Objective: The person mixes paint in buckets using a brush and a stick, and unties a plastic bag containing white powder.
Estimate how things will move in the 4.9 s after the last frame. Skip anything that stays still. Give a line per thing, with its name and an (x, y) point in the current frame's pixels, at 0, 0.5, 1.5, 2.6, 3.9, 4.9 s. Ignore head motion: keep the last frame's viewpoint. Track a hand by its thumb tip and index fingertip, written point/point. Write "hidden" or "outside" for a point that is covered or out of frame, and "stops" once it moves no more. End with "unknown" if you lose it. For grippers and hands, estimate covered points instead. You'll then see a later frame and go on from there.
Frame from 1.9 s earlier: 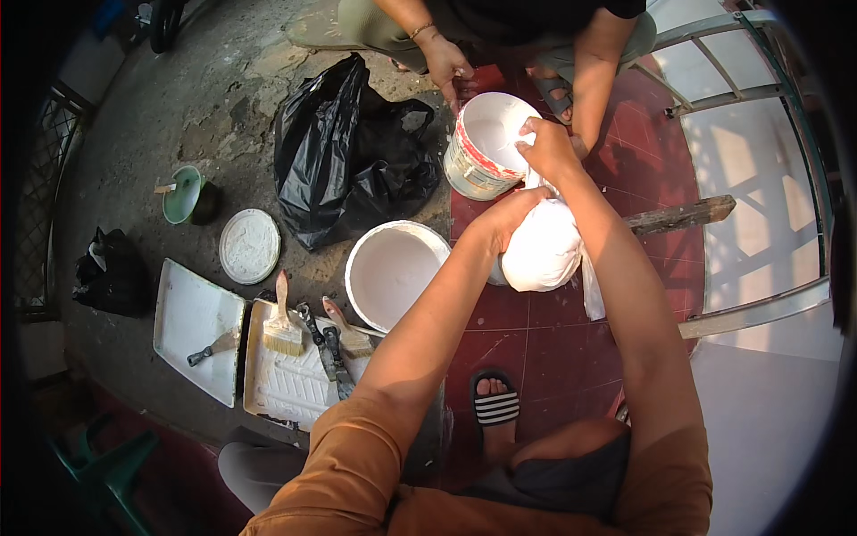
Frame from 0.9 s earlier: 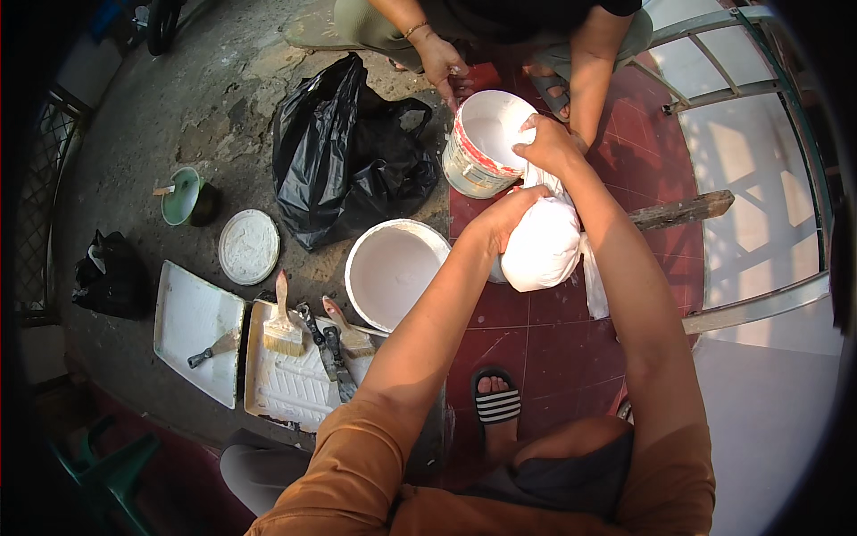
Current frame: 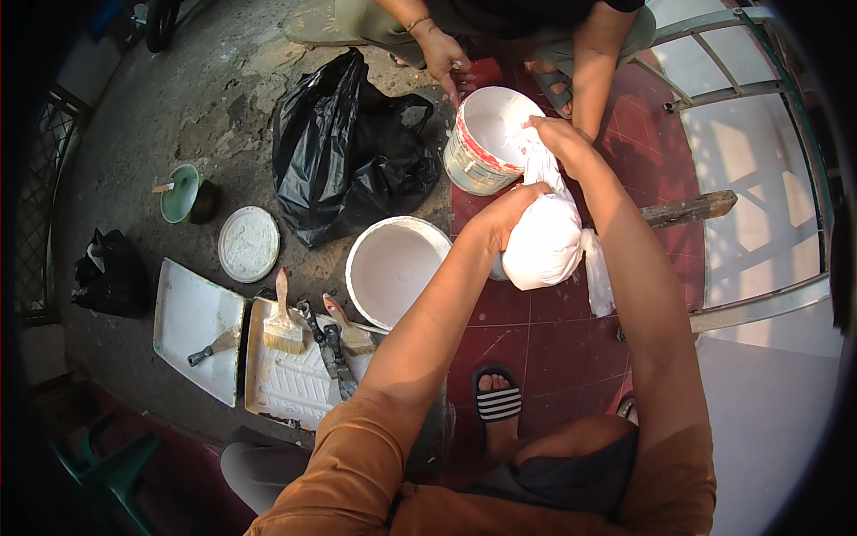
right hand: (518, 122)/(521, 128) (532, 169)/(528, 156) (537, 172)/(527, 178) (533, 150)/(528, 148) (538, 113)/(528, 135) (532, 125)/(538, 130)

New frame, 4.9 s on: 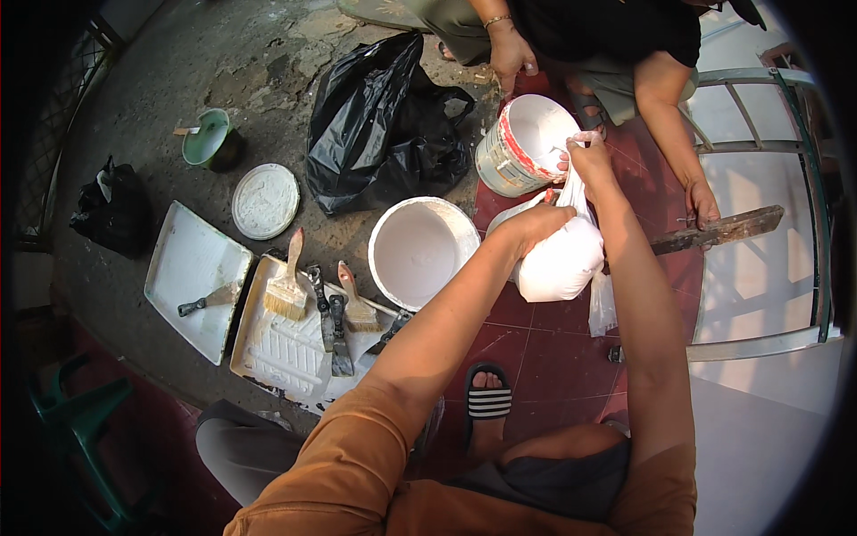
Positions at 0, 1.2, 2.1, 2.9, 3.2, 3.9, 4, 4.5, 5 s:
white plastic bag of powder: (561, 253) (554, 254) (552, 254) (555, 259) (557, 268) (291, 317) (267, 340) (270, 334) (272, 319)
left hand: (576, 215)/(581, 229) (572, 216)/(578, 226) (564, 214)/(573, 226) (571, 217)/(579, 231) (572, 226)/(575, 239) (303, 261)/(308, 259) (274, 293)/(281, 288) (273, 306)/(269, 288) (270, 315)/(246, 293)
right hand: (565, 138)/(569, 143) (554, 144)/(558, 146) (545, 152)/(554, 146) (558, 165)/(550, 159) (564, 161)/(558, 154) (288, 181)/(290, 136) (252, 248)/(249, 215) (267, 300)/(259, 283) (306, 295)/(286, 263)

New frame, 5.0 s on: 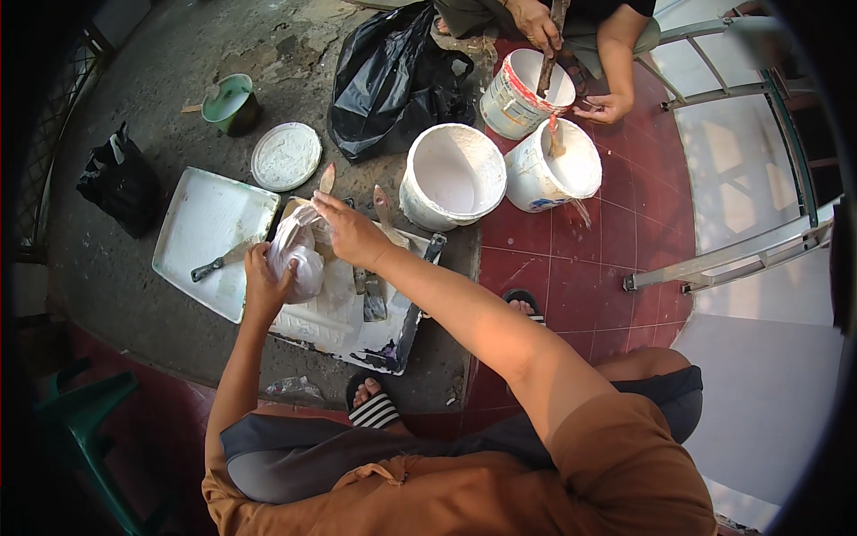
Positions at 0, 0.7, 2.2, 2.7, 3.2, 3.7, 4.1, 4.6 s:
black-handled putty knife: (433, 251) (433, 251) (422, 274) (424, 224) (457, 168) (455, 178) (455, 168) (458, 179)
left hand: (293, 263)/(267, 244) (327, 219)/(318, 216) (220, 161)/(224, 170) (224, 128)/(231, 135) (383, 168)/(379, 173) (381, 333)/(359, 293) (378, 403)/(347, 369) (365, 391)/(336, 355)
right hand: (335, 230)/(315, 198) (559, 148)/(561, 142) (440, 250)/(436, 245) (461, 216)/(458, 197) (465, 175)/(471, 166) (460, 183)/(469, 179) (462, 173)/(467, 168) (463, 183)/(470, 177)

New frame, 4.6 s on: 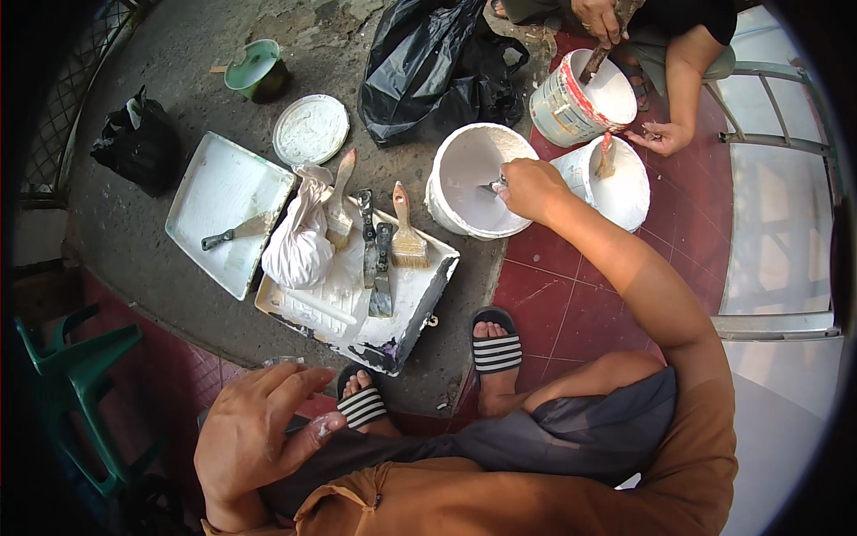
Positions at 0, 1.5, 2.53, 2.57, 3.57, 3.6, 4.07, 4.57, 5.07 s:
black-handled putty knife: (495, 186) (494, 192) (501, 192) (497, 185) (493, 199) (495, 194) (474, 207) (503, 182) (490, 169)
left hand: (342, 423)/(321, 381) (346, 430)/(334, 381) (346, 447)/(334, 394) (341, 457)/(329, 406) (331, 441)/(308, 400) (331, 441)/(309, 400) (330, 444)/(307, 403) (327, 443)/(304, 398) (321, 434)/(298, 393)
right hand: (501, 190)/(510, 184) (498, 188)/(508, 180) (512, 187)/(521, 177) (507, 183)/(516, 172) (496, 195)/(507, 187) (500, 194)/(511, 186) (482, 208)/(489, 196) (507, 185)/(515, 176) (498, 175)/(504, 169)

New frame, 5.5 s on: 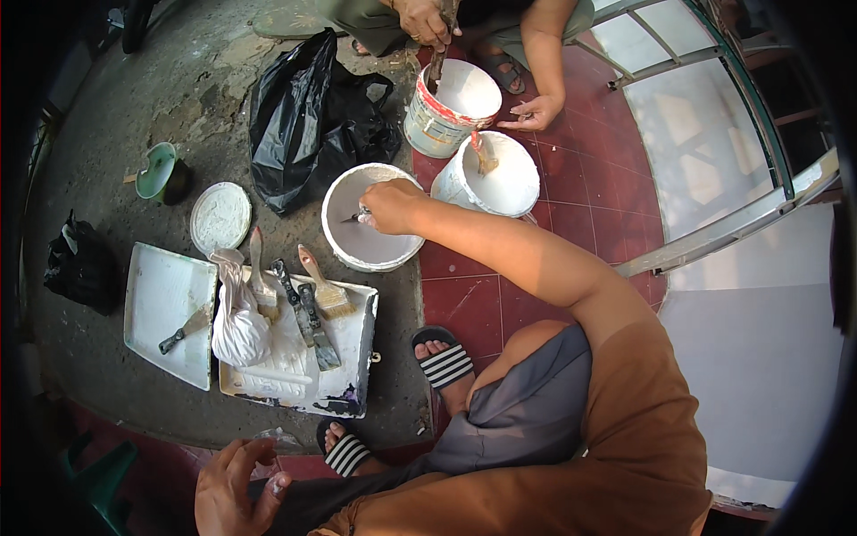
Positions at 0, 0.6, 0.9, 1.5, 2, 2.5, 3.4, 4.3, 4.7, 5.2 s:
black-handled putty knife: (359, 216) (358, 219) (368, 200) (371, 210) (368, 235) (367, 220) (368, 206) (362, 219) (375, 234) (375, 205)
left hand: (286, 477)/(265, 437) (279, 475)/(266, 442) (297, 482)/(268, 452) stops
right hand: (368, 220)/(375, 212) (362, 224)/(368, 212) (371, 208)/(380, 198) (381, 213)/(389, 203) (375, 236)/(384, 225) (372, 223)/(381, 213) (373, 211)/(380, 202) (366, 224)/(373, 213) (380, 234)/(385, 220) (383, 209)/(388, 196)

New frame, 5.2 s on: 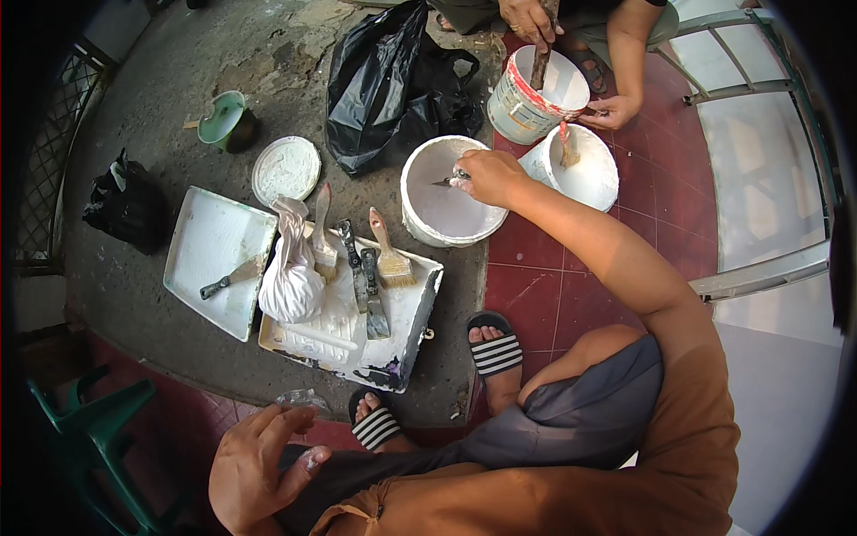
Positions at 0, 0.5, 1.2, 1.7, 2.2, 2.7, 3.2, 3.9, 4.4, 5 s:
black-handled putty knife: (451, 180) (459, 173) (434, 197) (451, 171) (463, 200) (445, 215) (447, 195) (460, 212) (469, 187) (458, 165)
right hand: (459, 185)/(465, 173) (466, 181)/(474, 171) (442, 202)/(445, 190) (454, 180)/(463, 168) (465, 198)/(475, 186) (446, 209)/(453, 196) (453, 195)/(460, 181) (463, 210)/(472, 196) (471, 191)/(481, 180) (456, 173)/(467, 166)

